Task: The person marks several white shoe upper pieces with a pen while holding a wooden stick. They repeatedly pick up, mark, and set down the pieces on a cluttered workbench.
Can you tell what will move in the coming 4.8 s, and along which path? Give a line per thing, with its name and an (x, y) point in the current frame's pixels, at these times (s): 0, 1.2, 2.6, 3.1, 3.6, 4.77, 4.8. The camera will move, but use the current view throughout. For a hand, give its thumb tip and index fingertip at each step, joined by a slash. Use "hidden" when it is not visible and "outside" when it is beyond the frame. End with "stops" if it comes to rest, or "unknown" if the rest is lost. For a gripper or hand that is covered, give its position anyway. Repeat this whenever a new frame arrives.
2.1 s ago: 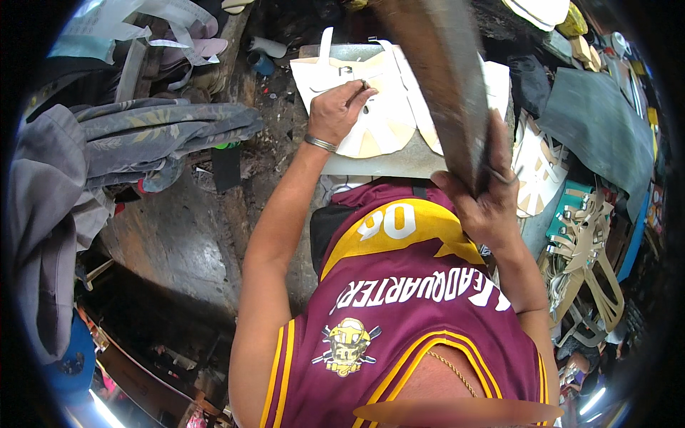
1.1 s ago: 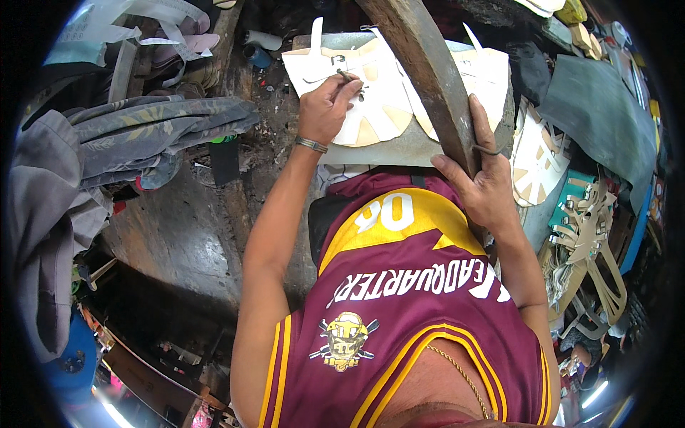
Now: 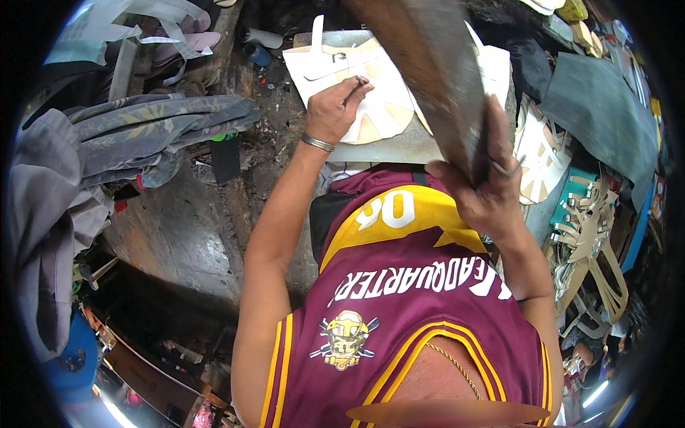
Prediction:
long wooden stick: (437, 75) (412, 77) (382, 97) (387, 175) (393, 177) (431, 180) (431, 180)
thin pen-like metal punch: (361, 81) (340, 74) hidden (278, 64) (314, 12) (379, 69) (384, 68)
white and tan shoe upper: (358, 91) (358, 91) (358, 91) (356, 90) (383, 53) outside outside
left hand: (368, 90)/(362, 84) (350, 82)/(351, 72) (354, 90)/(352, 81) (291, 64)/(292, 72) (313, 7)/(320, 9) (385, 64)/(384, 64) (391, 64)/(390, 63)
right hand: (425, 169)/(462, 89) (423, 163)/(449, 91) (415, 156)/(422, 88) (425, 208)/(430, 172) (442, 175)/(447, 177) unknown

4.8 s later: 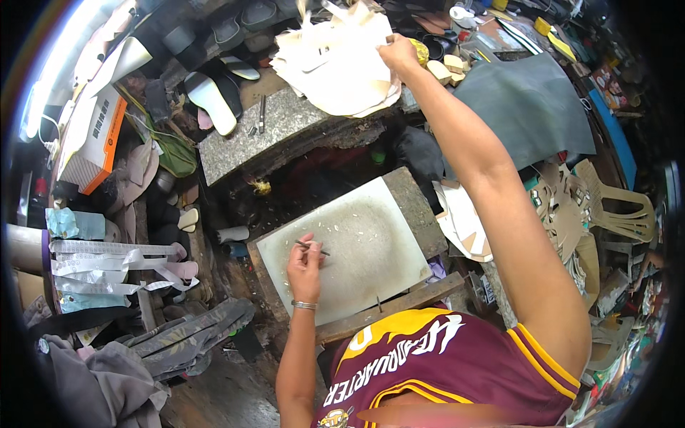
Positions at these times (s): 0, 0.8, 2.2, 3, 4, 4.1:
thin pen-like metal punch: (312, 248) (346, 106) (335, 221) (317, 256) (306, 259) (308, 258)
white and tan shoe upper: (340, 64) (346, 89) (349, 105) (349, 105) hidden hidden
white and tan shoe upper: (464, 219) (464, 219) (476, 211) (458, 224) (401, 217) (406, 212)
left hand: (315, 243)/(316, 240) (350, 106)/(347, 99) (342, 228)/(338, 223) (319, 254)/(321, 248) (308, 263)/(301, 258) (311, 268)/(304, 262)
right hand: (369, 45)/(378, 37) (399, 39)/(406, 32) (463, 250)/(475, 220) (469, 250)/(470, 225) (423, 204)/(431, 181) (442, 190)/(451, 169)

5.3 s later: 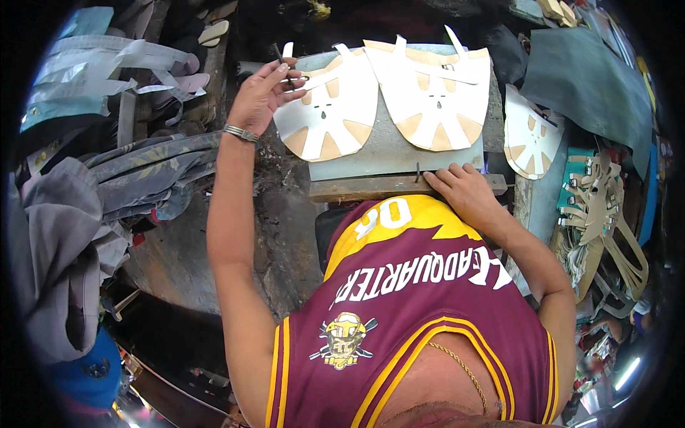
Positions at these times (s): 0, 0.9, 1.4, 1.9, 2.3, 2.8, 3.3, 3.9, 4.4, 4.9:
long wooden stick: (405, 187) (531, 120) (523, 117) (509, 116) (503, 115) (494, 118) (536, 122) (502, 115) (492, 116) (482, 113)
thin pen-like metal punch: (281, 61) (361, 54) (425, 65) (426, 66) (427, 66) (435, 75) (437, 76) (421, 65) (418, 73) (425, 75)
left hand: (284, 66)/(294, 62) (374, 59)/(368, 56) (433, 77)/(429, 72) unknown
right hand: (445, 193)/(432, 175) (503, 173)/(512, 133) (497, 163)/(525, 114) (484, 159)/(522, 108) (480, 159)/(517, 110) (482, 160)/(519, 109) (501, 163)/(537, 118) (490, 157)/(527, 110) (483, 158)/(516, 111) (477, 161)/(506, 111)

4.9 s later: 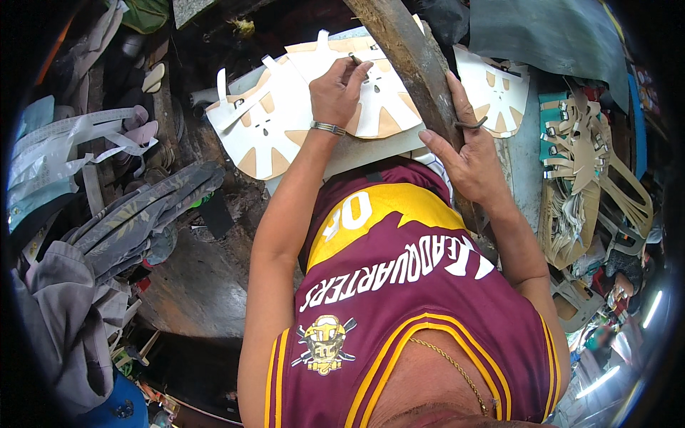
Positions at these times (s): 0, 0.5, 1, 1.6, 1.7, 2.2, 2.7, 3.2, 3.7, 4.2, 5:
long wooden stick: (426, 83) (408, 79) (451, 82) (441, 85) (439, 85) (445, 83) (419, 80) (455, 86) (448, 86) (439, 85) (439, 80)
thin pen-like metal punch: (358, 61) (366, 66) (360, 51) (367, 54) (369, 54) (376, 59) (377, 62) (366, 59) (369, 59) (373, 61) (364, 61)
left hand: (367, 65)/(360, 66) (374, 72)/(364, 69) (369, 59)/(363, 57) (375, 63)/(372, 60) (375, 63)/(372, 61) (379, 68)/(375, 62) (381, 68)/(373, 61) (371, 64)/(371, 59) (375, 66)/(375, 61) (379, 71)/(377, 65) (378, 66)/(369, 64)
right hand: (426, 138)/(446, 76) (431, 138)/(439, 75) (442, 133)/(472, 70) (436, 135)/(461, 74) (433, 134)/(460, 74) (437, 134)/(470, 71) (428, 138)/(446, 82) (444, 132)/(476, 73) (435, 135)/(464, 75) (431, 135)/(457, 75) (441, 129)/(457, 70)

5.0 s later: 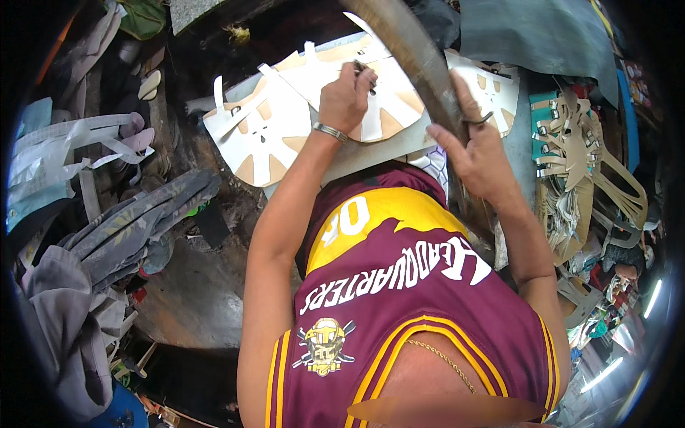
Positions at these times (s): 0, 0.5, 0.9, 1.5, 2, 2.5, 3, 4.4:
long wooden stick: (433, 83) (441, 87) (427, 83) (417, 84) (413, 83) (423, 80) (403, 92) (329, 81)
thin pen-like metal punch: (359, 67) (344, 65) (351, 69) (353, 71) (356, 73) (361, 76) hidden (234, 121)
left hand: (372, 72)/(364, 70) (357, 76)/(354, 63) (360, 81)/(359, 67) (361, 83)/(360, 70) (362, 85)/(360, 72) (366, 86)/(364, 77) (369, 86)/(369, 78) (251, 121)/(245, 123)
right hand: (436, 131)/(450, 73) (431, 135)/(460, 73) (422, 133)/(445, 73) (415, 136)/(433, 69) (411, 136)/(428, 69) (419, 130)/(437, 61) (427, 138)/(429, 81) (357, 149)/(348, 69)

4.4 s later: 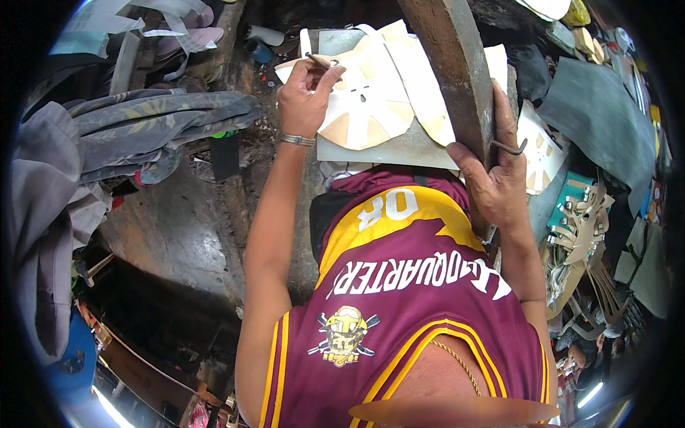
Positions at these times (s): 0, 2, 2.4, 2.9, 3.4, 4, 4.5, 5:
long wooden stick: (463, 80) (484, 74) (404, 76) (419, 83) (414, 83) (403, 84) (402, 84) (435, 76)
thin pen-like metal punch: (319, 61) (350, 70) (342, 68) (331, 69) (332, 71) (333, 71) (333, 71) (342, 75)
left hand: (338, 70)/(328, 69) (362, 77)/(351, 72) (355, 73)/(346, 72) (347, 72)/(338, 77) (348, 72)/(339, 80) (349, 74)/(339, 80) (350, 74)/(339, 80) (355, 80)/(342, 80)
right hand: (454, 150)/(485, 82) (459, 146)/(499, 71) (422, 145)/(432, 81) (432, 148)/(447, 85) (424, 147)/(439, 83) (419, 149)/(431, 83) (417, 148)/(430, 81) (421, 160)/(450, 77)

